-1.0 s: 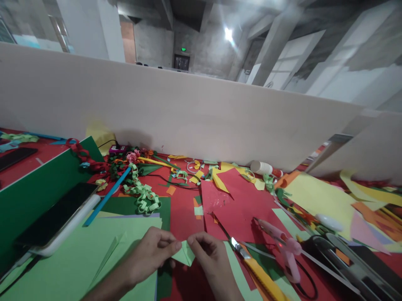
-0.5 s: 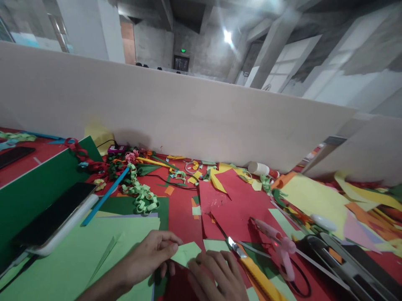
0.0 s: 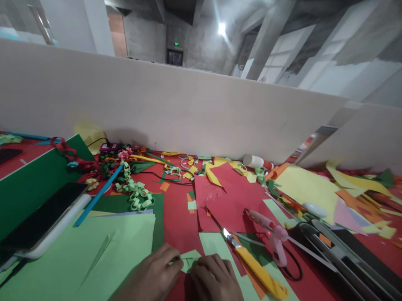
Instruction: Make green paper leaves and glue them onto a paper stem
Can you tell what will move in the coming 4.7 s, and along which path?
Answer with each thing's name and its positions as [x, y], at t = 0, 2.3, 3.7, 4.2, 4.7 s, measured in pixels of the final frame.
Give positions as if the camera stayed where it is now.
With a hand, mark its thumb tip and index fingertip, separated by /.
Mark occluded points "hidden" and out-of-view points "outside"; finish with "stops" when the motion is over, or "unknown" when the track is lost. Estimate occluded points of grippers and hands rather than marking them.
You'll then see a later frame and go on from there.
folded light green paper leaf: [190, 261] [196, 259] [184, 260] [184, 262] [176, 252]
left hand: [173, 266]/[181, 271] [167, 277]/[183, 263] [149, 260]/[161, 249] [170, 254]/[176, 260] [179, 223]/[176, 226]
right hand: [199, 274]/[192, 274] [198, 273]/[187, 254] [206, 269]/[187, 254] [190, 259]/[184, 252] [174, 233]/[176, 240]

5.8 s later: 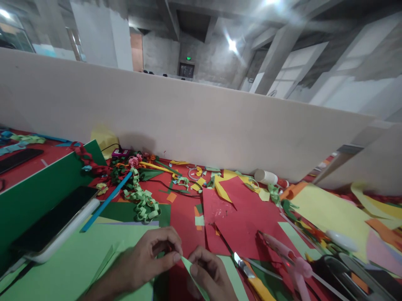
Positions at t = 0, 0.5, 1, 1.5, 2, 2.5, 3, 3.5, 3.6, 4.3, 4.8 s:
folded light green paper leaf: [192, 271] [190, 273] [188, 264] [190, 266] [192, 265] [191, 256] [190, 248] [193, 248] [193, 248] [193, 267] [218, 263]
folded light green paper leaf: [107, 260] [107, 260] [107, 260] [107, 260] [107, 260] [107, 260] [107, 260] [107, 260] [107, 260] [150, 252] [183, 245]
left hand: [182, 254]/[179, 255] [175, 259]/[177, 261] [181, 254]/[181, 254] [171, 256]/[174, 255] [174, 256]/[175, 257] [176, 249]/[175, 252] [185, 250]/[179, 266] [184, 254]/[189, 261] [176, 252]/[181, 244] [141, 252]/[141, 243] [192, 242]/[186, 236]
right hand: [191, 262]/[190, 271] [188, 262]/[188, 272] [183, 259]/[183, 271] [181, 262]/[177, 269] [182, 258]/[183, 271] [190, 253]/[190, 261] [193, 250]/[188, 248] [195, 247]/[193, 261] [196, 245]/[195, 260] [194, 263]/[198, 255] [226, 269]/[219, 266]

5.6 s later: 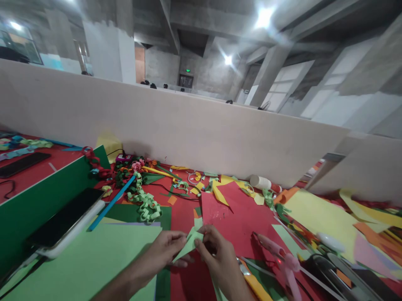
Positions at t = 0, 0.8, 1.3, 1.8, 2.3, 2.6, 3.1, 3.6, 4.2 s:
folded light green paper leaf: [190, 244] [192, 241] [191, 248] [182, 253] [183, 253] [188, 246] [194, 256] [197, 256] [194, 250]
folded light green paper leaf: [188, 241] [190, 241] [190, 246] [183, 252] [183, 252] [187, 246] [193, 255] [195, 254] [192, 249]
left hand: [190, 238]/[192, 240] [188, 245]/[188, 245] [187, 236]/[184, 236] [182, 231]/[181, 232] [183, 231]/[181, 232] [184, 241]/[183, 239] [187, 251]/[189, 254] [199, 255]/[194, 261] [195, 254]/[193, 257]
right hand: [195, 238]/[197, 235] [198, 238]/[198, 241] [187, 246]/[190, 257] [180, 251]/[183, 258] [180, 251]/[182, 258] [186, 248]/[185, 256] [199, 258]/[196, 266] [202, 264]/[201, 261] [206, 264]/[200, 267]

